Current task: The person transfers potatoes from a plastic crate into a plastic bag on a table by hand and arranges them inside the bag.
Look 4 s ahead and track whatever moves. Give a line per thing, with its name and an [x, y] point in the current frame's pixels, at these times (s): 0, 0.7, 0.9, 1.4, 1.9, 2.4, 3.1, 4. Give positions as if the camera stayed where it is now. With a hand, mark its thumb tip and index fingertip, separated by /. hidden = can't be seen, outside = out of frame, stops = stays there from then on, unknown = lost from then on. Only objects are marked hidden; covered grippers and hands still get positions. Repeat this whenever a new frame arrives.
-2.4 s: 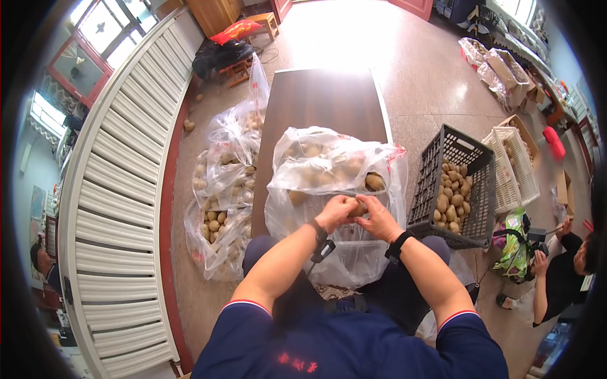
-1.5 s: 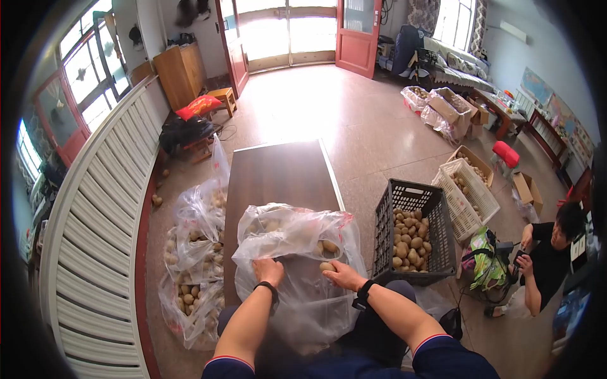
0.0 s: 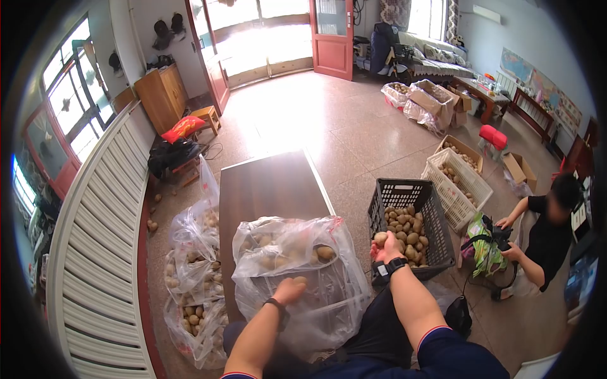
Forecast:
clear plastic bag with red print: [298, 275] [298, 275] [298, 275] [298, 275] [298, 275] [298, 275] [298, 275] [290, 257]
brown potato: [300, 282] [305, 282] [309, 284] [312, 281] [326, 271] [370, 236] hidden hidden
left hand: [303, 285]/[299, 290] [310, 286]/[308, 289] [313, 287]/[311, 289] [317, 286]/[316, 285] [316, 283]/[316, 281] [302, 276]/[303, 278] [289, 272]/[288, 269] [254, 206]/[258, 215]
right hand: [389, 230]/[376, 239] [359, 239]/[355, 244] [322, 277]/[321, 277] [313, 292]/[318, 277] [322, 279]/[326, 268] [372, 224]/[368, 231] [396, 235]/[394, 243] [304, 213]/[314, 198]

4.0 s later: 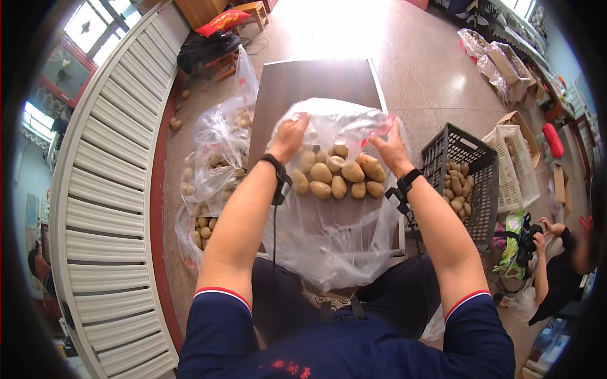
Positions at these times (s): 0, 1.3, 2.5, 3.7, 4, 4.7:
clear plastic bag with red print: [334, 185] [343, 193] stops
brown potato: [301, 182] [301, 184] [394, 207] hidden hidden hidden
brown potato: [321, 189] [321, 189] [321, 189] [327, 206] [344, 211] [379, 212]
left hand: [305, 114]/[307, 126] [314, 207]/[308, 189] [366, 222]/[364, 206] [332, 218]/[330, 201] [350, 223]/[348, 206] [370, 230]/[376, 209]
right hand: [369, 138]/[384, 122] [365, 224]/[368, 208] [389, 200]/[385, 199] [436, 188]/[433, 184] [382, 214]/[380, 209] [378, 217]/[377, 216]

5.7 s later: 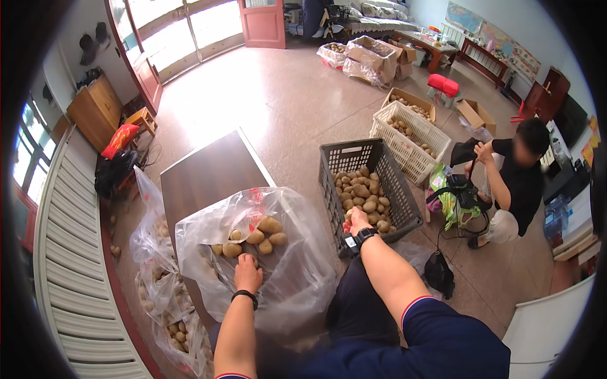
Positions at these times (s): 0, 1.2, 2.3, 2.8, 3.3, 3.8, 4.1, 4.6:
brown potato: [251, 260] [277, 269] [353, 213] hidden hidden hidden hidden hidden
left hand: [260, 270]/[253, 259] [268, 263]/[274, 260] [229, 267]/[227, 264] [208, 270]/[201, 265] [215, 271]/[207, 264] [223, 275]/[209, 265] [233, 279]/[217, 272] [245, 264]/[244, 261]
right hand: [354, 206]/[348, 213] [286, 276]/[271, 263] [351, 204]/[348, 212] [339, 205]/[337, 209] [324, 211]/[324, 212] [320, 214]/[320, 214] [319, 214]/[320, 215] [305, 223]/[305, 217]

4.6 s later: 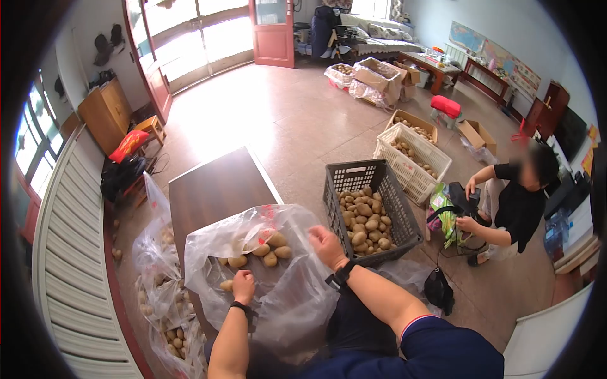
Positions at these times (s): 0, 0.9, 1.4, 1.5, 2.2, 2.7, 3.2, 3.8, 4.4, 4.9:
small brown potato: hidden [291, 258] [354, 229] [355, 228] hidden hidden hidden hidden hidden hidden
small brown potato: [228, 285] [228, 285] [224, 280] [225, 280] [253, 282] [266, 279] [290, 261] hidden hidden hidden
left hand: [249, 276]/[248, 272] [265, 276]/[268, 273] [238, 281]/[231, 274] [236, 283]/[230, 274] [261, 284]/[249, 282] [276, 278]/[271, 275] [277, 279]/[277, 273] [275, 279]/[275, 275] [273, 277]/[273, 274] [258, 264]/[259, 262]
right hand: [311, 237]/[310, 232] [287, 261]/[290, 258] [357, 220]/[352, 228] [359, 222]/[353, 229] [307, 238]/[305, 236] [280, 289]/[273, 271] [287, 268]/[287, 257] [340, 217]/[340, 221] [345, 226]/[343, 227] [327, 227]/[326, 225]

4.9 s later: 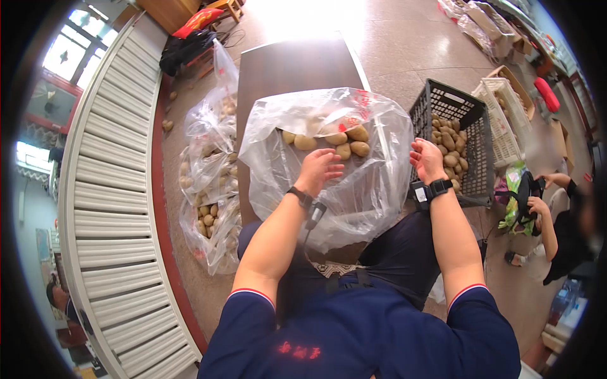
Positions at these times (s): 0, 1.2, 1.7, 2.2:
right hand: [418, 141]/[416, 138] [319, 209]/[319, 201] [315, 213]/[319, 206] [315, 215]/[319, 209]

